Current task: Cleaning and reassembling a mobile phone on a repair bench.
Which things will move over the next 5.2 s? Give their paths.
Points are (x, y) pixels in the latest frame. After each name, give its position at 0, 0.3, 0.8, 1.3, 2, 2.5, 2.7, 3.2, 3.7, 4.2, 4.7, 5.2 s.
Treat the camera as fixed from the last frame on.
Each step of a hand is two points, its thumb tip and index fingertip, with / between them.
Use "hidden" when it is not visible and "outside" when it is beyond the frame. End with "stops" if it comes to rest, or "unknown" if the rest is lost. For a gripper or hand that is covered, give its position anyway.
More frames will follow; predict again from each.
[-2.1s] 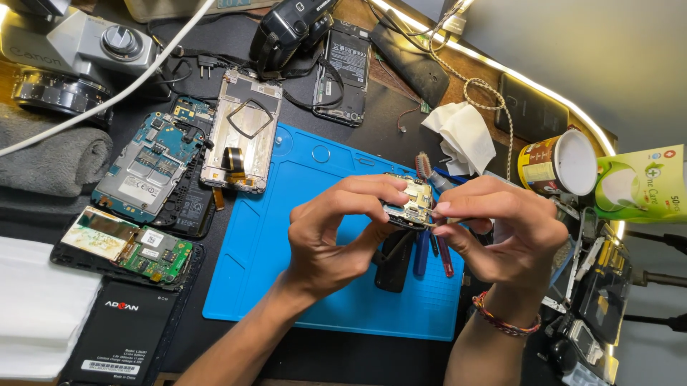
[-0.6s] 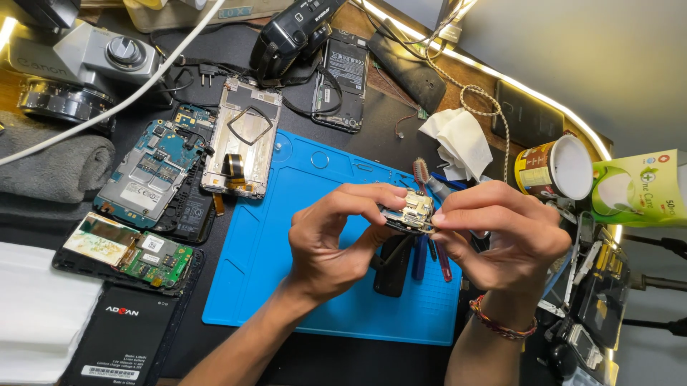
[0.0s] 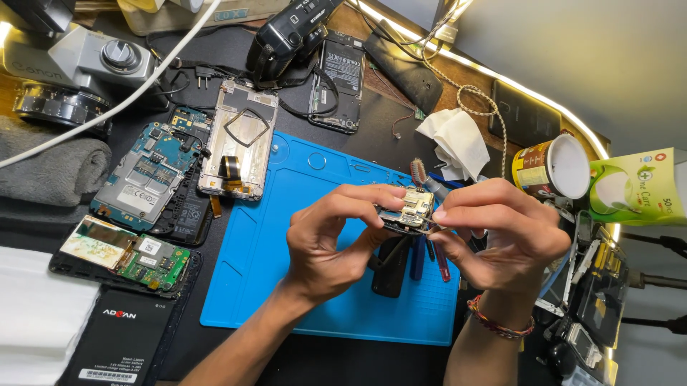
right hand: (431, 228)/(442, 215) (432, 234)/(445, 216) (437, 236)/(447, 218) (434, 233)/(444, 215) (431, 224)/(436, 221) (431, 220)/(431, 220) (432, 221)/(434, 222) (431, 226)/(436, 219) (429, 227)/(432, 219) (429, 214)/(433, 221) stops

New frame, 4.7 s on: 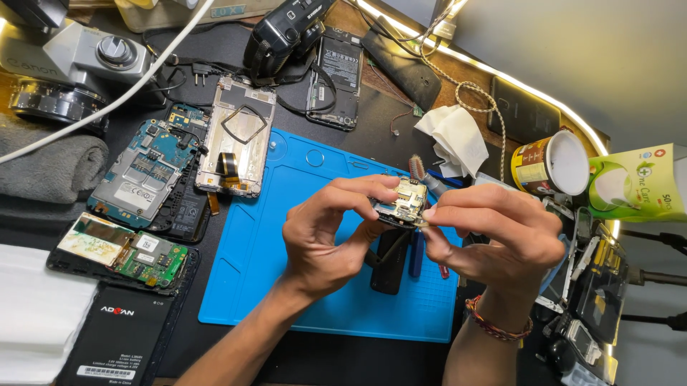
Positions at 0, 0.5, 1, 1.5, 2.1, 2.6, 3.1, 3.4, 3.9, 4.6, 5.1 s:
left hand: (389, 219)/(372, 218) (382, 211)/(372, 214) (386, 211)/(376, 215) (388, 212)/(386, 222) (391, 213)/(388, 220) (388, 211)/(386, 219) (387, 210)/(386, 218) (389, 210)/(385, 219) (395, 217)/(388, 226) (394, 218)/(391, 228) (389, 217)/(388, 232)
right hand: (428, 210)/(430, 214) (427, 212)/(430, 213) (426, 218)/(432, 217) (428, 224)/(432, 224) (429, 226)/(438, 218) (426, 225)/(435, 222) (427, 216)/(435, 215) (435, 221)/(448, 203) (430, 225)/(427, 219) (428, 233)/(426, 219) (410, 235)/(422, 229)

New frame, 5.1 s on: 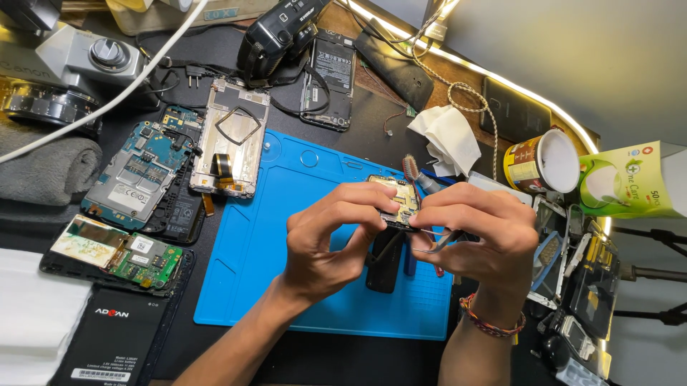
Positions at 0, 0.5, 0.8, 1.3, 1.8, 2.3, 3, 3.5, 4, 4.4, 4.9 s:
opened phone with exposed circuit board: (396, 202) (382, 195) (374, 190) (393, 198) (417, 223) (412, 193) (400, 219) (375, 200) (378, 207) (387, 202) (384, 201)
metal tweezers: (444, 240) (422, 239) (419, 232) (463, 191) (466, 216) (449, 226) (442, 219) (426, 220) (420, 228) stops
left hand: (382, 214)/(382, 228) (376, 202)/(388, 215) (367, 193)/(379, 214) (379, 200)/(373, 210) (406, 234)/(403, 160) (391, 212)/(392, 183) (395, 210)/(407, 183) (392, 189)/(371, 197) (384, 203)/(373, 187) (397, 211)/(387, 191) (394, 208)/(385, 184)
right hand: (404, 231)/(415, 226) (389, 212)/(399, 228) (383, 210)/(393, 224) (432, 214)/(446, 184) (433, 213)/(449, 216) (415, 214)/(433, 225) (426, 208)/(412, 205) (434, 206)/(409, 201) (435, 208)/(426, 199) (441, 206)/(411, 209) (421, 210)/(407, 210)

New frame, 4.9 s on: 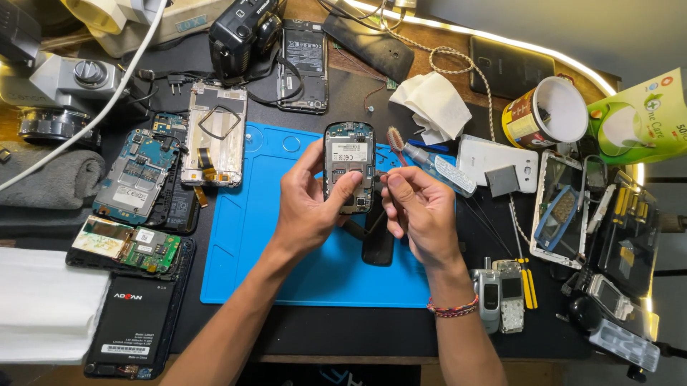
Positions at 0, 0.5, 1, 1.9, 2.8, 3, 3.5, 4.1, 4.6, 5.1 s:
opened phone with exposed circuit board: (349, 167) (352, 169) (353, 171) (356, 172) (364, 180) (365, 182) (365, 197) (370, 178) (341, 183) (401, 212)
metal tweezers: (395, 193) (391, 191) (388, 193) (388, 196) (403, 182) (408, 183) (425, 181) (409, 197) (420, 180) (443, 203)
left hand: (359, 173)/(348, 151) (359, 173)/(351, 146) (362, 174)/(355, 140) (364, 178)/(356, 146) (374, 185)/(368, 154) (375, 184)/(369, 153) (374, 197)/(372, 163) (372, 181)/(361, 149) (344, 185)/(325, 145) (403, 216)/(393, 171)
right hand: (394, 173)/(382, 177) (391, 174)/(382, 182) (387, 177)/(380, 187) (392, 173)/(385, 181) (386, 183)/(385, 190) (382, 182)/(381, 189) (399, 178)/(395, 179) (379, 182)/(382, 208) (415, 184)/(392, 163) (452, 218)/(464, 194)

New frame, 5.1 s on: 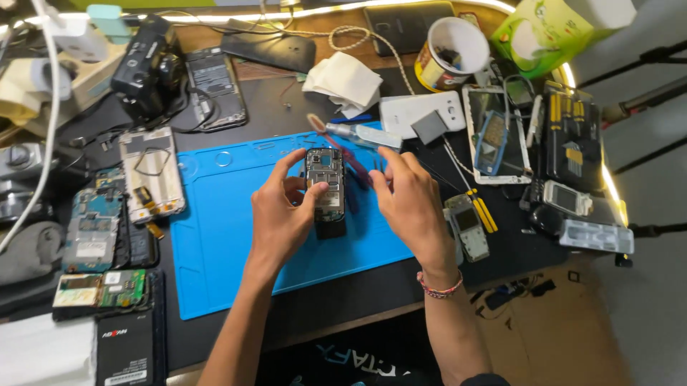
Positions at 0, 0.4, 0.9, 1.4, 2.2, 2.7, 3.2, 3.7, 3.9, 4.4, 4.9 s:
opened phone with exposed circuit board: (324, 183) (394, 182) (258, 207) (269, 183) (278, 192) (282, 192) (244, 180) (292, 192) (297, 192) (284, 187) (273, 188)
metal tweezers: (364, 164) (388, 173) (415, 184) stops
black plastic phone midframe: (305, 203) (305, 203) (305, 195) (316, 176) (304, 188) (307, 184) (313, 186) (269, 192) stops
red toothbrush: (345, 153) (345, 153) (345, 153) (345, 153) (345, 153) (345, 153) (345, 153) (344, 149) (342, 151) (333, 156) (320, 165)
left hand: (326, 186)/(305, 151) (397, 181)/(380, 149) (257, 206)/(230, 180) (260, 184)/(244, 154) (271, 191)/(271, 164) (265, 191)/(271, 165) (227, 180)/(222, 152) (278, 188)/(278, 160) (287, 188)/(288, 160) (270, 180)/(269, 154) (259, 183)/(257, 157)
right hand: (374, 173)/(381, 150) (418, 174)/(430, 145) (301, 230)/(302, 156) (304, 212)/(307, 138) (288, 223)/(284, 146) (286, 217)/(291, 138) (287, 216)/(292, 138) (341, 157)/(344, 148) (343, 159)/(346, 153) (331, 157)/(333, 155) (312, 167)/(314, 168)

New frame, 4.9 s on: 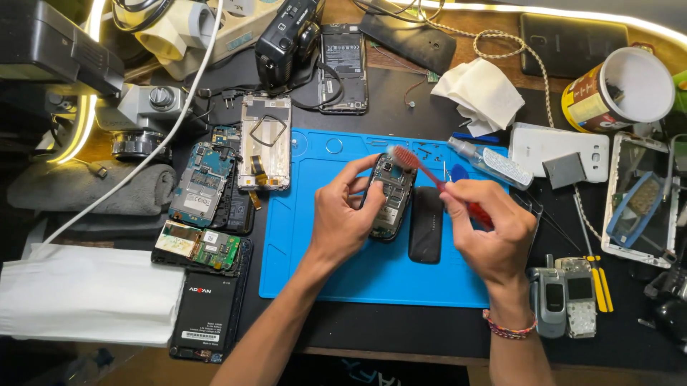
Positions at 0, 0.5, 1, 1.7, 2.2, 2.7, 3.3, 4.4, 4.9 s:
red toothbrush: (437, 182) (438, 189) (429, 196) (437, 191) (449, 180) (432, 196) (451, 180) (434, 198) (425, 202)
right hand: (444, 189)/(447, 191) (444, 192)/(447, 196) (436, 196)/(435, 207) (443, 189)/(444, 197) (459, 185)/(459, 193) (441, 194)/(442, 204) (455, 185)/(459, 178) (440, 200)/(442, 208) (431, 205)/(435, 213)

